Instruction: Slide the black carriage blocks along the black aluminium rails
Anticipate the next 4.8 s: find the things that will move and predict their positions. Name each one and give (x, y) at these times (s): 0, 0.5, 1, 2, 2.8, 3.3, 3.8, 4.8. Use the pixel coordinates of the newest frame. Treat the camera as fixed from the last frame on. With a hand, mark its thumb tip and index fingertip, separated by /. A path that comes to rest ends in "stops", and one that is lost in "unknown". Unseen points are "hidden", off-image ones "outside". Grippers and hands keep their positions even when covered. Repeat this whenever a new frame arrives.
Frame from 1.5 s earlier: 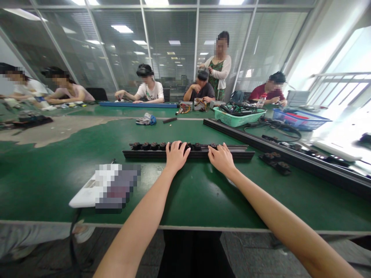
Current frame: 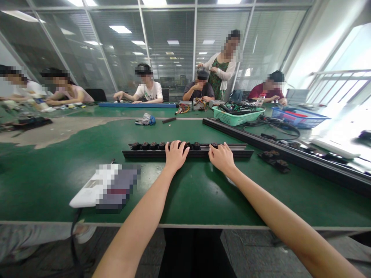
black carriage block: (214, 146) (215, 146) (215, 145) (218, 146) (219, 146) (220, 146) (221, 146) (223, 145)
right hand: (211, 149)/(210, 146) (211, 149)/(210, 146) (212, 148)/(211, 147) (214, 147)/(216, 151) (216, 147)/(216, 151) (217, 146)/(218, 150) (218, 146)/(219, 151) (220, 146)/(221, 150)

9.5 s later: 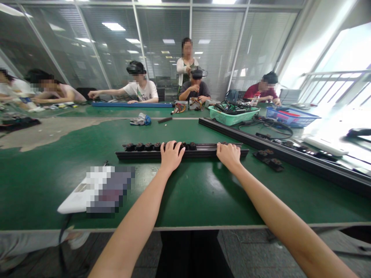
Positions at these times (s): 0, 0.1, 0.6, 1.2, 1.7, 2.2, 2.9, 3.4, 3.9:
right hand: (219, 145)/(221, 149) (220, 144)/(221, 149) (220, 144)/(222, 148) (224, 144)/(227, 142) (225, 143)/(228, 147) (226, 143)/(229, 146) (228, 144)/(230, 146) (228, 144)/(230, 146) (230, 144)/(234, 145)

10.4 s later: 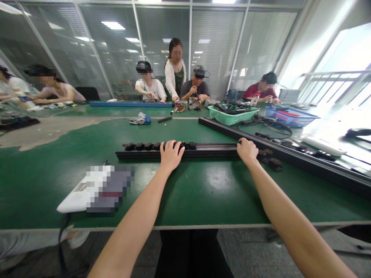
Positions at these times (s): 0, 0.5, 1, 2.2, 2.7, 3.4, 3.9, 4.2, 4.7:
black carriage block: (242, 143) (246, 143) (247, 143) hidden hidden (264, 159) stops
black carriage block: (275, 164) (275, 164) (275, 164) (279, 167) (297, 180) stops
right hand: (239, 144)/(240, 142) (242, 144)/(243, 142) (244, 144)/(244, 142) (252, 148)/(252, 146) (254, 151)/(257, 149) (193, 155)/(191, 145) (190, 157)/(188, 147) stops

